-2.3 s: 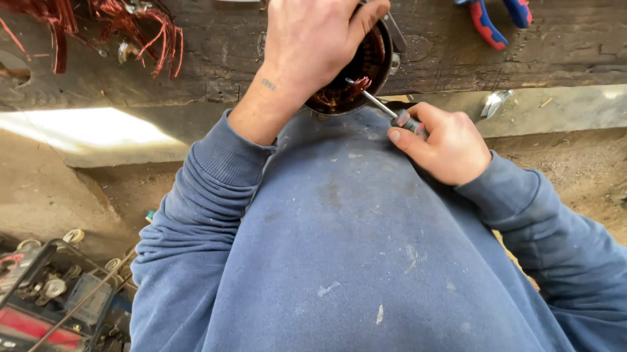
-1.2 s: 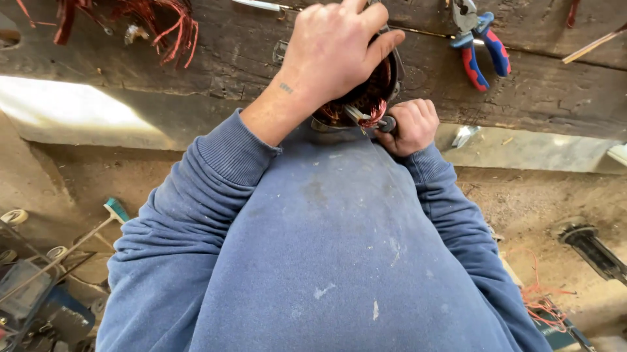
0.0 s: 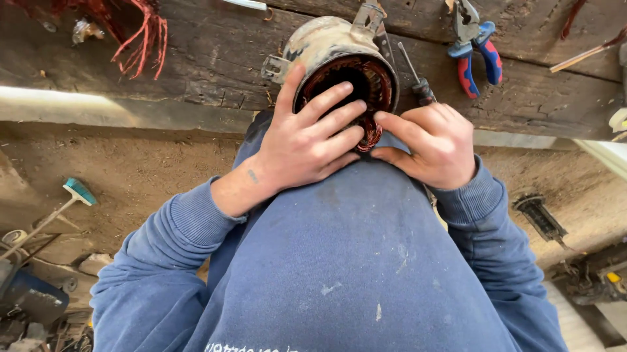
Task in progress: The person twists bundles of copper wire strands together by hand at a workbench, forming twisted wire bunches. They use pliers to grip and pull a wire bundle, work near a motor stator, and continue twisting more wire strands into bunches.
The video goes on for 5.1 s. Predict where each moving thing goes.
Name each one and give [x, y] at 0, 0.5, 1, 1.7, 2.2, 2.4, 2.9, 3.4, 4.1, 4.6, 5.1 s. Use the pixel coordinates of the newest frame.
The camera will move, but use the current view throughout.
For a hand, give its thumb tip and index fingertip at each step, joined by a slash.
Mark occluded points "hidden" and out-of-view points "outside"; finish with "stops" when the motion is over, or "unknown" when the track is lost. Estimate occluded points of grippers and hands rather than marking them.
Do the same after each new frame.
motor stator in metal housing: [341, 76] [341, 73] [342, 76] [338, 105] [338, 121] [333, 115] [342, 99] [339, 89] [347, 97] [338, 87] [345, 97]
bundle of copper wire strands: [368, 135] [362, 144] [355, 145] [334, 114] hidden hidden hidden [363, 128] [403, 168] [365, 157] [378, 173]
left hand: [357, 157]/[354, 136] [351, 142]/[343, 125] [365, 146]/[349, 120] [351, 142]/[345, 131] [340, 162]/[338, 134] [336, 148]/[335, 126] [328, 138]/[320, 131] [327, 134]/[319, 131] [340, 144]/[330, 139] [348, 127]/[344, 125] [368, 147]/[342, 143]
right hand: [374, 151]/[383, 116] [372, 149]/[367, 121] [360, 146]/[372, 115] [356, 132]/[356, 127] [355, 172]/[359, 147] [337, 161]/[351, 135] [339, 146]/[361, 141] [362, 139]/[364, 138] [393, 186]/[405, 167] [371, 173]/[375, 159] [386, 199]/[386, 171]

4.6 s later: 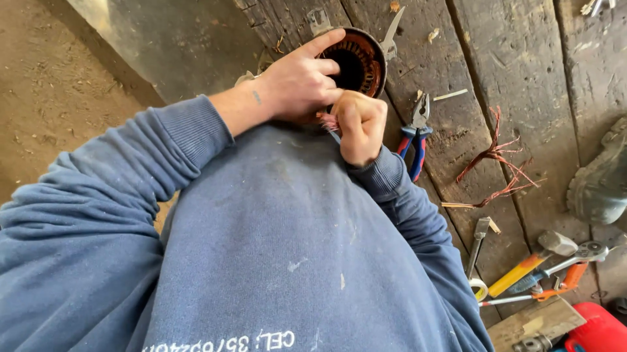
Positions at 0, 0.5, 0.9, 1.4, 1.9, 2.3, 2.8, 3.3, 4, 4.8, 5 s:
motor stator in metal housing: [345, 66] [348, 68] [347, 66] [350, 69] [345, 78] [345, 78] [348, 81] [347, 81] [352, 80] [359, 74] [359, 74]
pliers with red and blue handles: [416, 132] [416, 132] [416, 132] [416, 132] [418, 133] [421, 153] [373, 164] [370, 140] [364, 143] [369, 150] [409, 150]
bundle of copper wire strands: [328, 121] [340, 116] [359, 118] [384, 119] [354, 111] [354, 111] [329, 81] [323, 83] [338, 86] [350, 90] [349, 110]
white insulation paper strips: hidden hidden hidden hidden outside outside [305, 4] stops
left hand: [328, 100]/[327, 97] [334, 120]/[319, 101] [338, 120]/[321, 100] [339, 122]/[319, 97] [283, 3]/outside [323, 66]/[348, 37] [353, 113]/[347, 102] [352, 104]/[347, 96] [375, 104]/[365, 94] [382, 99]/[368, 87] [378, 119]/[368, 104]
right hand: [338, 108]/[337, 123] [349, 108]/[346, 122] [391, 74]/[368, 107] [422, 117]/[382, 133] [401, 145]/[430, 139] [402, 158]/[415, 155] [364, 187]/[386, 169] [379, 170]/[407, 144] [369, 178]/[386, 176] [372, 178]/[374, 144] [397, 172]/[411, 147]

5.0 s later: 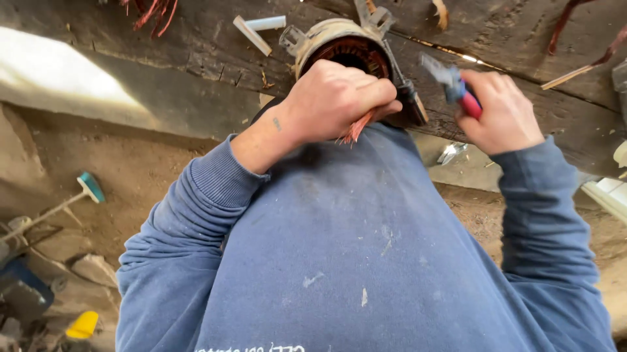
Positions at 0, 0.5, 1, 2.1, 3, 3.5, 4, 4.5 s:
motor stator in metal housing: [348, 66] [344, 75] stops
bundle of copper wire strands: [361, 123] [347, 99] [392, 106] [369, 146] [344, 114] [322, 118] [316, 122] [333, 108]
left hand: [395, 113]/[375, 106] [390, 103]/[378, 92] [396, 127]/[406, 112] [384, 127]/[396, 132] [367, 132]/[375, 111] [367, 150]/[377, 132] [356, 152]/[377, 148] [347, 165]/[391, 132]
right hand: [455, 115]/[456, 78] [352, 118]/[360, 115] [384, 127]/[374, 150] [366, 118]/[349, 101] [401, 157]/[338, 126] [350, 169]/[336, 130] [355, 175]/[340, 141] [352, 152]/[338, 143]

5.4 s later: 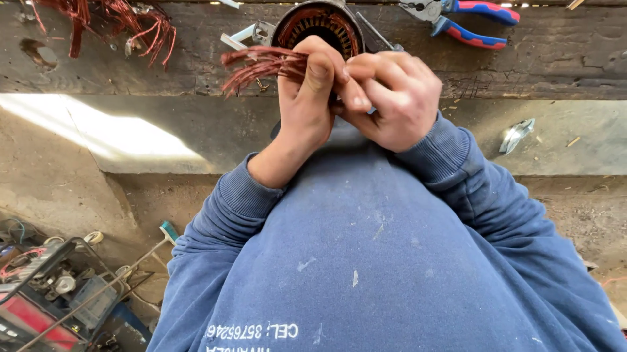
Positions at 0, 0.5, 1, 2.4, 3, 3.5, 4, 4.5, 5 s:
bundle of copper wire strands: [292, 65] [300, 58] [332, 64] [295, 75] [399, 71] [414, 108] [500, 188] [503, 192] [533, 205]
left hand: [315, 66]/[333, 74] [314, 49]/[344, 67] [375, 54]/[376, 53] [308, 41]/[342, 87] [415, 91]/[433, 75] [406, 113]/[393, 149] [514, 192]/[485, 198] [520, 196]/[516, 195] [540, 210]/[533, 207]
right hand: [341, 103]/[346, 84] [334, 114]/[353, 71] [353, 94]/[351, 98] [356, 126]/[364, 114] [392, 115]/[383, 111] [378, 156]/[377, 157] [541, 177]/[539, 170] [546, 207]/[527, 216] [564, 229]/[560, 223]

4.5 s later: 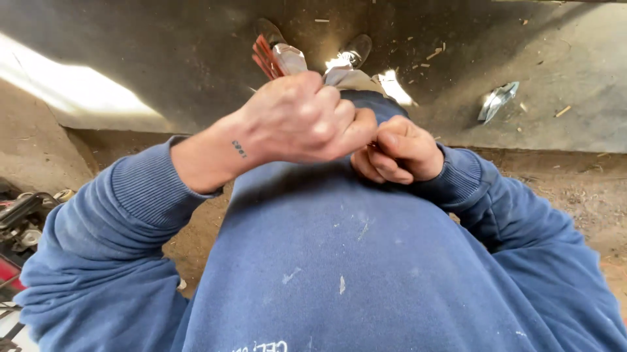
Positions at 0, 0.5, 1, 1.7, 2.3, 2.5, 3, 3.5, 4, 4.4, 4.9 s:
bundle of copper wire strands: [328, 112] [370, 132] [397, 138] [364, 93] outside outside [487, 143] [490, 102] [495, 53] [451, 68] [371, 35]
left hand: [348, 117]/[338, 114] [380, 139]/[367, 133] [392, 137]/[381, 130] [390, 116]/[397, 107] [345, 121]/[359, 93] [337, 120]/[353, 87] [338, 126]/[347, 91] [343, 127]/[355, 91] [338, 125]/[351, 90] [363, 120]/[371, 101] [390, 30]/[394, 51]
right hand: [379, 132]/[374, 150] [407, 164]/[414, 160] [414, 138]/[432, 116] [415, 125]/[416, 147] [452, 156]/[450, 163] [620, 170]/[624, 170] [479, 162]/[477, 166] [509, 113]/[507, 124] [452, 93]/[444, 103] [426, 124]/[420, 140] [375, 112]/[392, 116]

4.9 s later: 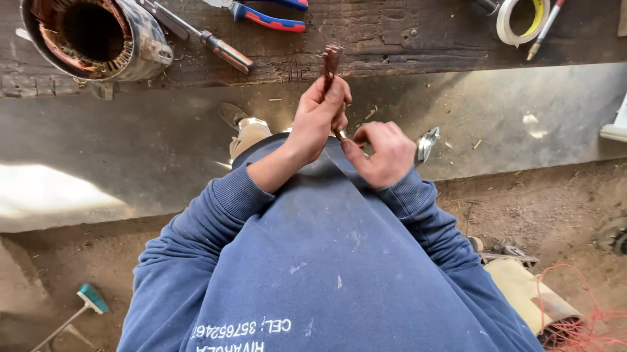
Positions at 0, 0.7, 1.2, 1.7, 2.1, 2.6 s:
bundle of copper wire strands: [331, 93] [339, 127] [351, 122] [346, 105] [356, 129] [266, 97]
left hand: [344, 89]/[348, 102] [336, 106]/[348, 120] [344, 117]/[354, 118] [341, 88]/[352, 99] [374, 128]/[375, 132] [268, 104]/[270, 83]
right hand: [344, 144]/[356, 145] [361, 139]/[354, 149] [382, 149]/[372, 155] [361, 130]/[366, 123] [371, 142]/[365, 161] [297, 100]/[297, 118]

